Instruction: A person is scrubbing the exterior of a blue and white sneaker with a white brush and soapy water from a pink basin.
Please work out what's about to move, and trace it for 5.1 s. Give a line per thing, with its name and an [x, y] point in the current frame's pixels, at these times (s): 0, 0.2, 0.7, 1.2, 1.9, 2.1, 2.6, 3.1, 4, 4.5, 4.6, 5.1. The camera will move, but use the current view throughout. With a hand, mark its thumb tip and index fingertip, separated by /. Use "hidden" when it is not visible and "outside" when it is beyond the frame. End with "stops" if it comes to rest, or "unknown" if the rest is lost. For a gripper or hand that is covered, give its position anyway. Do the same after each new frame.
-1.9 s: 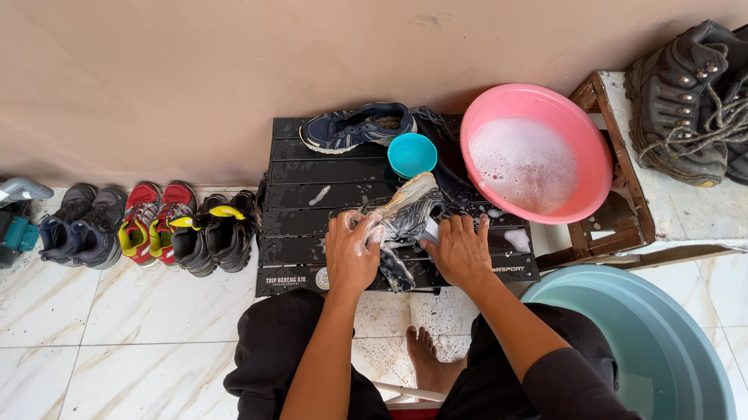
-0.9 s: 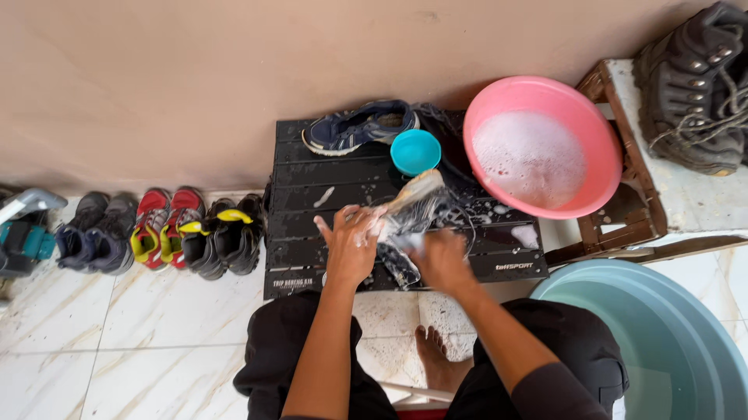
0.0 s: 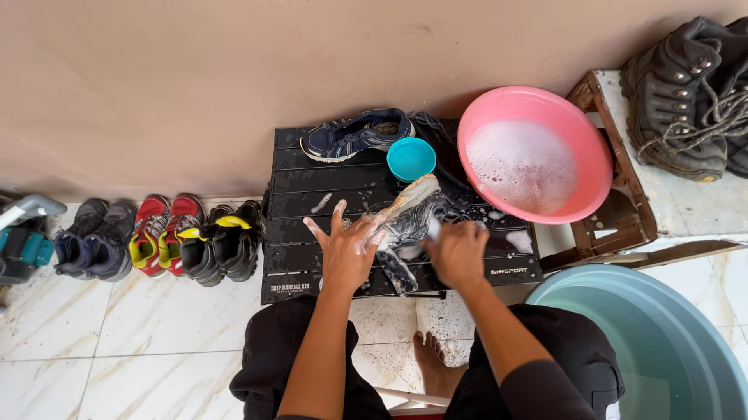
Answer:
soapy blue and white sneaker: [404, 218] [410, 222] [410, 218] [407, 216] [406, 215] [406, 216] [408, 216] [406, 225] [405, 231] [412, 238] [400, 241] [399, 236]
white scrub brush: [434, 230] [405, 255] [404, 256] [404, 252] [435, 223] [411, 250] [437, 224] [424, 242] [424, 242] [396, 236] [413, 226] [427, 261]
left hand: [385, 231]/[385, 220] [383, 231]/[381, 225] [380, 228]/[382, 220] [376, 214]/[381, 207] [381, 225]/[380, 213] [380, 225]/[379, 212] [382, 229]/[379, 211] [375, 236]/[379, 224] [381, 256]/[377, 222] [413, 283]/[402, 273] [396, 263]/[387, 266] [353, 234]/[347, 228]
right hand: [425, 245]/[444, 242] [406, 270]/[421, 261] [411, 280]/[421, 270] [407, 268]/[421, 261] [428, 239]/[443, 240] [409, 251]/[428, 253] [431, 242]/[450, 234] [422, 258]/[433, 251] [419, 236]/[421, 252] [402, 253]/[413, 242] [421, 245]/[430, 236] [427, 268]/[445, 277]

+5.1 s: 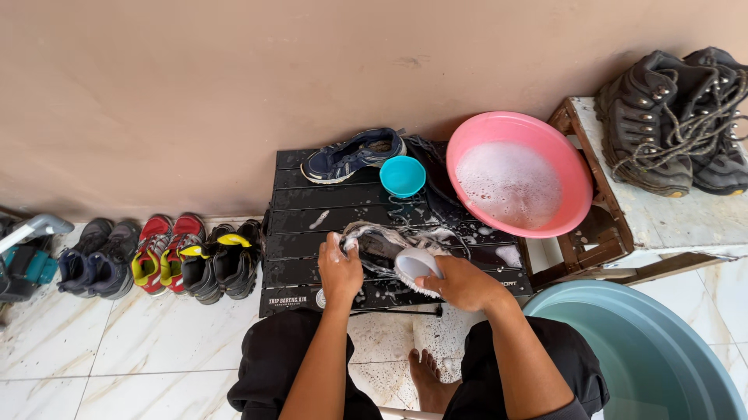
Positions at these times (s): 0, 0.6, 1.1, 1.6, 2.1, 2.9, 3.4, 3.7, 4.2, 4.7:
soapy blue and white sneaker: [392, 247] [399, 242] [400, 244] [401, 239] [397, 235] [394, 231] stops
white scrub brush: [417, 270] [414, 255] [429, 247] [428, 246] [422, 251] [418, 243] [415, 247] [398, 262] [410, 254] [395, 263]
left hand: [349, 246]/[343, 240] [387, 289]/[350, 251] [388, 281]/[359, 230] [393, 275]/[369, 236] [385, 266]/[366, 236] [371, 256]/[361, 232] [362, 253]/[359, 234] stops
right hand: [417, 276]/[435, 286] [410, 263]/[425, 267] [422, 260]/[433, 255] [424, 261]/[436, 258] [416, 270]/[431, 265] [414, 261]/[429, 257] [409, 260]/[423, 263] [393, 270]/[408, 272] [402, 272]/[415, 267] [386, 278]/[403, 283]

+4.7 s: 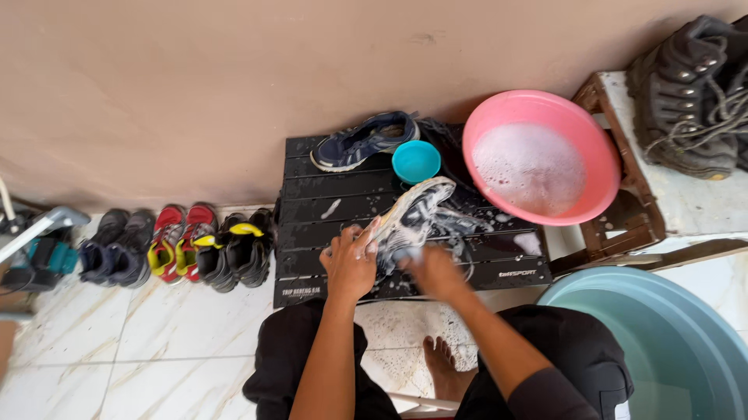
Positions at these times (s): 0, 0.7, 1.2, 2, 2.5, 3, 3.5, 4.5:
soapy blue and white sneaker: [409, 218] [411, 223] [425, 215] [390, 219] [355, 223] [347, 222] stops
white scrub brush: [409, 254] [432, 239] [425, 242] [413, 256] [400, 259] [388, 262] [388, 236] [418, 243]
left hand: [371, 244]/[375, 221] [373, 244]/[377, 224] [425, 233]/[396, 197] [374, 213]/[357, 202] [371, 229]/[310, 198] [346, 237]/[309, 208] [323, 223]/[306, 204] [313, 223]/[303, 202]
right hand: [401, 270]/[417, 274] [423, 257]/[437, 259] [419, 263]/[431, 260] [413, 248]/[423, 247] [379, 275]/[385, 266] [397, 278]/[403, 276] [389, 256]/[396, 257] [422, 259]/[429, 250]

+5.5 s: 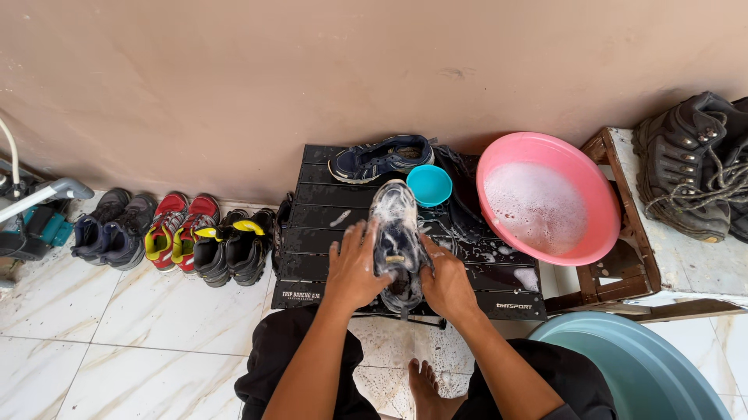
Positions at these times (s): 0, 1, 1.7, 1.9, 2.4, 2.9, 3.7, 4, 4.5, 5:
soapy blue and white sneaker: [396, 245] [402, 255] [385, 263] [391, 260] [390, 252] [395, 245] [397, 243] [404, 245] [401, 252] [409, 250]
white scrub brush: hidden [466, 272] [466, 272] [460, 269] [448, 263] [440, 256] [437, 261] stops
left hand: [392, 274]/[374, 217] [384, 268]/[406, 246] [365, 258]/[354, 204] [380, 290]/[354, 201] [385, 274]/[365, 213] [401, 258]/[381, 197] [409, 257]/[391, 204] [416, 258]/[404, 207] [414, 268]/[407, 216] [420, 262]/[412, 210]
right hand: [430, 266]/[424, 233] [418, 272]/[415, 253] [427, 260]/[417, 271] [434, 249]/[434, 265] [450, 282]/[447, 245] [443, 273]/[444, 260] [433, 277]/[432, 254] [434, 280]/[428, 265] [428, 276]/[421, 259] [442, 270]/[425, 264]

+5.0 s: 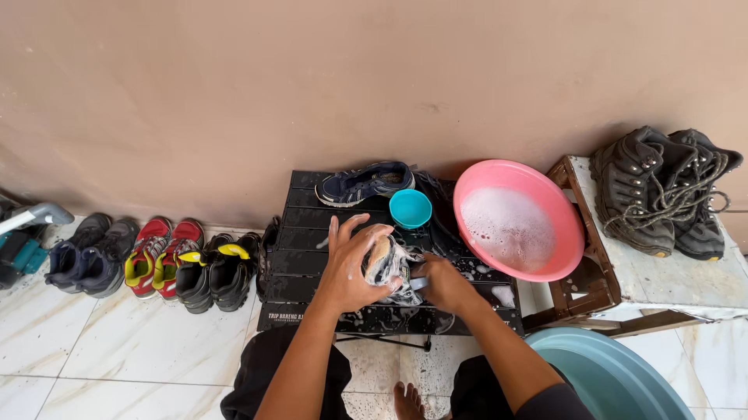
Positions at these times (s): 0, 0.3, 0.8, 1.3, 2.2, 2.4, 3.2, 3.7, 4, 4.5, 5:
soapy blue and white sneaker: [392, 267] [390, 260] [391, 262] [389, 262] [398, 267] [396, 263] [405, 268] [395, 264] [380, 263] [355, 258] [366, 257]
white scrub brush: [418, 282] [423, 270] [426, 264] [425, 264] [417, 270] [422, 268] [422, 264] [420, 271] [440, 259] [437, 277] [439, 282]
left hand: [402, 279]/[394, 230] [398, 274]/[385, 224] [399, 276]/[384, 223] [397, 269]/[379, 221] [406, 274]/[390, 230] [398, 265]/[379, 222] [409, 277]/[391, 232] [396, 268]/[377, 224] [369, 271]/[349, 219] [324, 239]/[301, 217] [348, 264]/[319, 214]
right hand: [424, 289]/[408, 283] [429, 270]/[412, 265] [423, 278]/[422, 260] [431, 267]/[434, 261] [420, 276]/[420, 266] [430, 270]/[433, 267] [425, 271]/[424, 269] [421, 269]/[423, 265] [454, 255]/[457, 250] [446, 283]/[449, 267] [445, 285]/[446, 271]

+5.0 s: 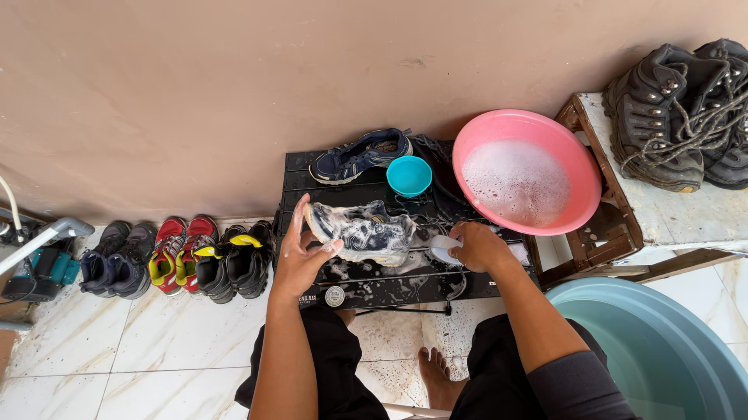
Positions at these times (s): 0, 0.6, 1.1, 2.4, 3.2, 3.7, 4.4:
soapy blue and white sneaker: [360, 233] [357, 228] [378, 256] [390, 234] [390, 241] stops
white scrub brush: [446, 249] [445, 250] [456, 242] [475, 255] stops
small teal cup: [409, 176] [409, 176] [409, 176] [400, 175] [417, 217] [401, 204] [361, 195]
left hand: [342, 243]/[307, 196] [333, 220]/[297, 228] [340, 287]/[329, 239] [351, 234]/[344, 218] [385, 239]/[385, 231] [364, 199]/[386, 215] [357, 178]/[348, 178]
right hand: [451, 251]/[452, 236] [451, 253]/[451, 234] [462, 244]/[465, 225] [399, 195]/[420, 154] [416, 244]/[422, 175] [390, 231]/[421, 167] [397, 218]/[388, 222]

